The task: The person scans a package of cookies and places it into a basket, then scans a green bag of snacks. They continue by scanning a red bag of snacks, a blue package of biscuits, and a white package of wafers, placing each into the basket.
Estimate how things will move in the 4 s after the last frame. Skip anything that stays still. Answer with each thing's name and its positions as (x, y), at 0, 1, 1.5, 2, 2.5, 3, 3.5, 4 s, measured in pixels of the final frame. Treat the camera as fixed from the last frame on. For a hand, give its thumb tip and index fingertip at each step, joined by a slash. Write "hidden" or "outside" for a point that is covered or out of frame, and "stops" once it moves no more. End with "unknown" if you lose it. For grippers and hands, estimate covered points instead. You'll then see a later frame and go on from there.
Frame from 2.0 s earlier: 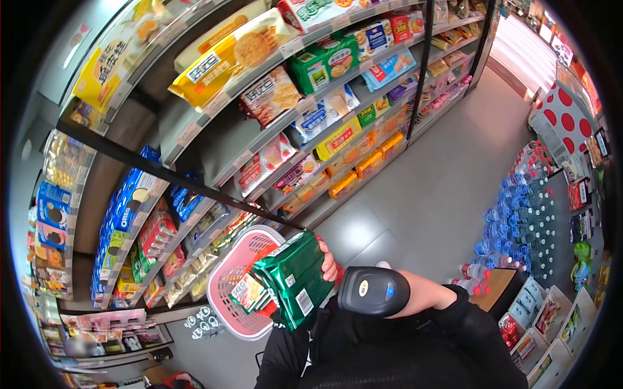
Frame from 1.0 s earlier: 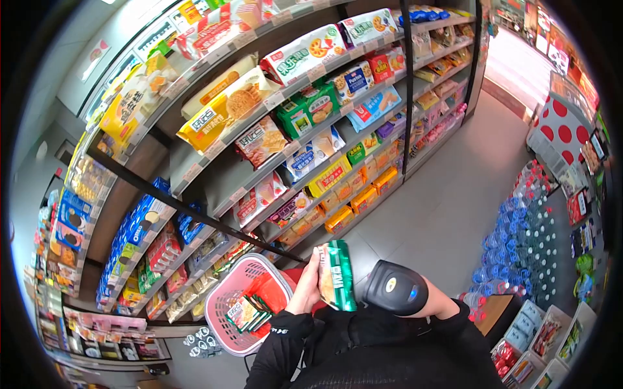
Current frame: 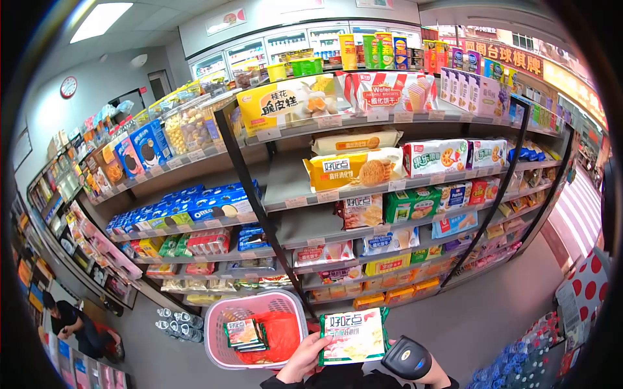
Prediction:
black barcode scanner: (408, 359) (342, 231) (350, 231) (367, 229) (377, 245) (413, 304) (424, 348) (414, 359)
green and white cookie pack: (352, 336) (312, 233) hidden hidden hidden (309, 215) stops
left hand: (331, 336)/(337, 335) (294, 234)/(289, 230) (296, 207)/(293, 205) (306, 214)/(303, 206) (312, 221)/(313, 210) (338, 288)/(340, 278) (322, 345)/(324, 337) (300, 362)/(301, 356)
right hand: (395, 375)/(396, 344) (343, 241)/(336, 223) (351, 242)/(341, 223) (362, 242)/(355, 225) (373, 262)/(367, 242) (407, 323)/(406, 304) (417, 367)/(420, 348) (408, 378)/(413, 359)

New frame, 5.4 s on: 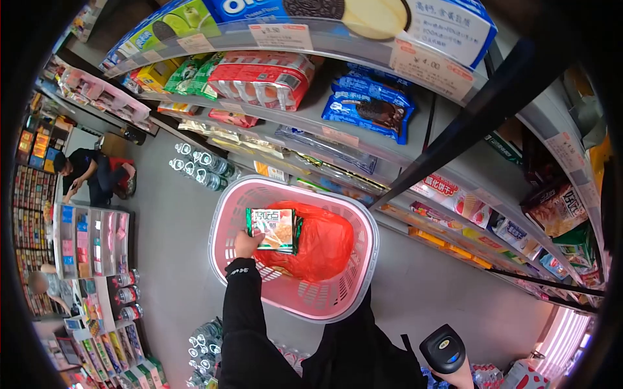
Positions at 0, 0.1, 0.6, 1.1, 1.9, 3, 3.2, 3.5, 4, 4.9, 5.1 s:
black barcode scanner: (443, 349) (447, 350) (453, 361) outside outside outside outside outside (516, 359) (503, 355) (499, 357)
green and white cookie pack: (271, 229) (273, 229) (277, 238) (405, 374) outside outside (413, 382) outside (523, 236) hidden hidden
left hand: (261, 235)/(253, 233) (265, 236)/(257, 238) (266, 246)/(267, 242) (385, 382)/(399, 340) outside outside (415, 365)/(421, 364) (414, 385)/(424, 359) (496, 243)/(490, 217) (455, 104)/(451, 103) (508, 144)/(499, 134)
right hand: (430, 370)/(438, 351) (433, 372)/(442, 353) (437, 380)/(452, 359) outside outside outside outside outside (492, 383)/(517, 345) (482, 376)/(501, 346) (476, 377)/(495, 347)

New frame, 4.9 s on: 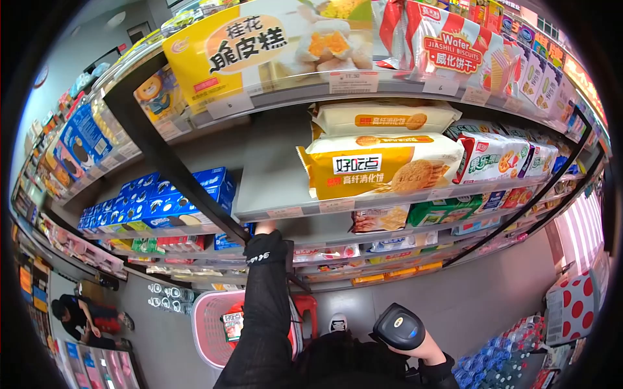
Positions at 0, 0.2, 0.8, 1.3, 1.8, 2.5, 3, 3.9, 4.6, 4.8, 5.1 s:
black barcode scanner: (399, 327) (401, 330) (340, 324) (336, 319) (333, 319) (336, 330) (356, 384) outside outside stops
green and white cookie pack: (235, 326) (235, 326) (235, 326) (238, 323) (242, 325) (242, 329) (304, 351) outside outside stops
left hand: (284, 199)/(284, 198) (295, 214)/(293, 210) (256, 337)/(251, 332) (229, 328)/(225, 332) (235, 328)/(226, 330) (237, 332)/(232, 330) (280, 356)/(288, 333) (338, 388)/(362, 388) outside outside outside
right hand: (388, 349)/(391, 322) (389, 352)/(392, 325) (341, 344)/(341, 331) (339, 338)/(336, 324) (335, 336)/(333, 323) (337, 348)/(334, 334) outside/(337, 367) outside outside stops

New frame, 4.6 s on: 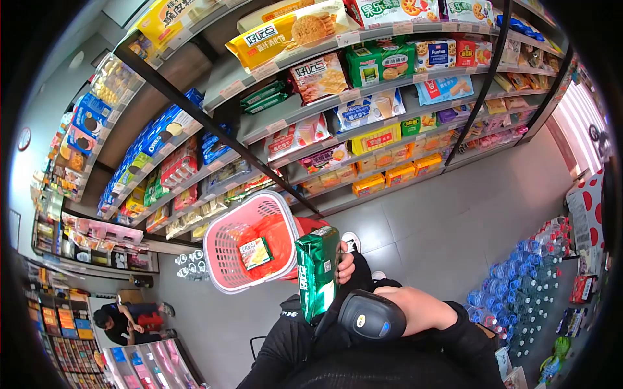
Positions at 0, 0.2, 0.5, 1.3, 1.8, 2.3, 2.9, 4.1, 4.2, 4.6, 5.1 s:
black barcode scanner: (372, 316) (375, 318) (372, 319) (345, 234) (317, 142) (307, 121) (313, 117) (316, 132) (317, 138) (306, 164) (306, 188)
green and white cookie pack: (318, 272) (317, 273) (317, 276) (288, 202) (248, 131) (244, 110) hidden hidden hidden hidden hidden
left hand: (319, 252)/(347, 248) (318, 254)/(348, 253) (318, 261)/(349, 260) (279, 216)/(291, 211) (247, 148)/(246, 144) (237, 128)/(239, 119) (239, 98)/(240, 97) (253, 124)/(237, 112) (257, 155)/(252, 144) (251, 238)/(248, 239) (249, 258)/(246, 262)
right hand: (383, 330)/(377, 310) (387, 330)/(381, 310) (387, 327)/(379, 308) (342, 258)/(329, 211) (308, 169)/(309, 138) (300, 146)/(301, 124) (305, 140)/(305, 115) (310, 155)/(306, 130) (310, 164)/(311, 138) (310, 184)/(302, 172) (304, 200)/(301, 190)

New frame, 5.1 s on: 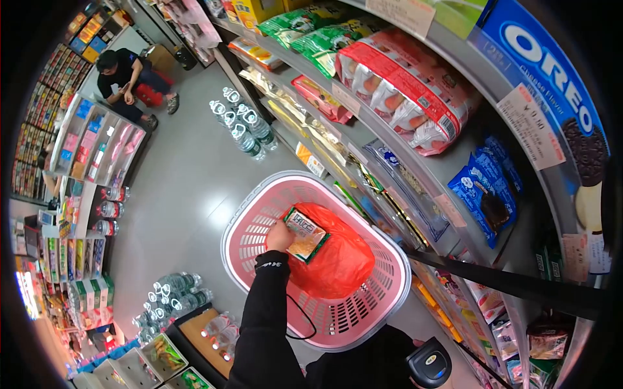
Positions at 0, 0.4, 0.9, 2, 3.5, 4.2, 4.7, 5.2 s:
black barcode scanner: (429, 364) (429, 363) (430, 376) outside outside outside outside outside
green and white cookie pack: (304, 235) (304, 236) (310, 239) outside outside outside outside (522, 342)
left hand: (291, 231)/(283, 226) (293, 235)/(281, 225) (308, 241)/(293, 230) outside outside outside outside/(479, 376) (522, 352)/(541, 323)
right hand: (414, 367)/(425, 345) (413, 368)/(424, 347) (409, 388)/(420, 368) outside outside outside outside outside/(505, 385)

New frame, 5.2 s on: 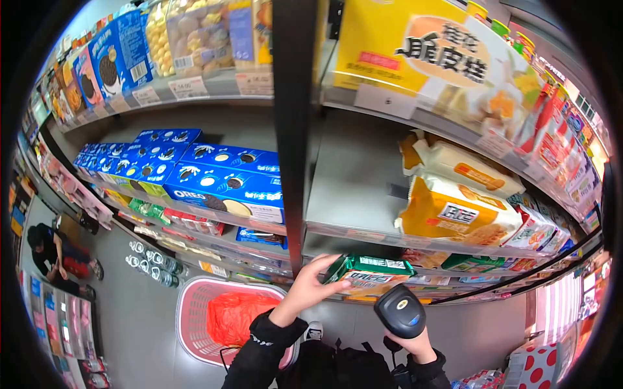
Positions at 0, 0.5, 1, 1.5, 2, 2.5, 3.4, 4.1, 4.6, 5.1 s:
black barcode scanner: (400, 311) (402, 291) (391, 273) (417, 293) (444, 313) (450, 325) (495, 337) (475, 345) (468, 354) (473, 360)
green and white cookie pack: (370, 274) (372, 255) (361, 249) (355, 249) (357, 248) stops
left hand: (346, 282)/(345, 257) (347, 251)/(343, 236) (335, 237)/(330, 228) (328, 232)/(325, 226) (335, 232)/(329, 223) (351, 282)/(338, 261) (432, 317)/(432, 308) (424, 339)/(422, 333) (372, 354)/(372, 347) (371, 342)/(372, 335)
right hand: (382, 333)/(394, 305) (381, 313)/(389, 296) (378, 297)/(382, 279) (407, 317)/(412, 283) (438, 334)/(437, 295) (446, 341)/(445, 307) (489, 351)/(494, 328) (473, 357)/(473, 344) (465, 366)/(468, 352) (468, 372)/(473, 357)

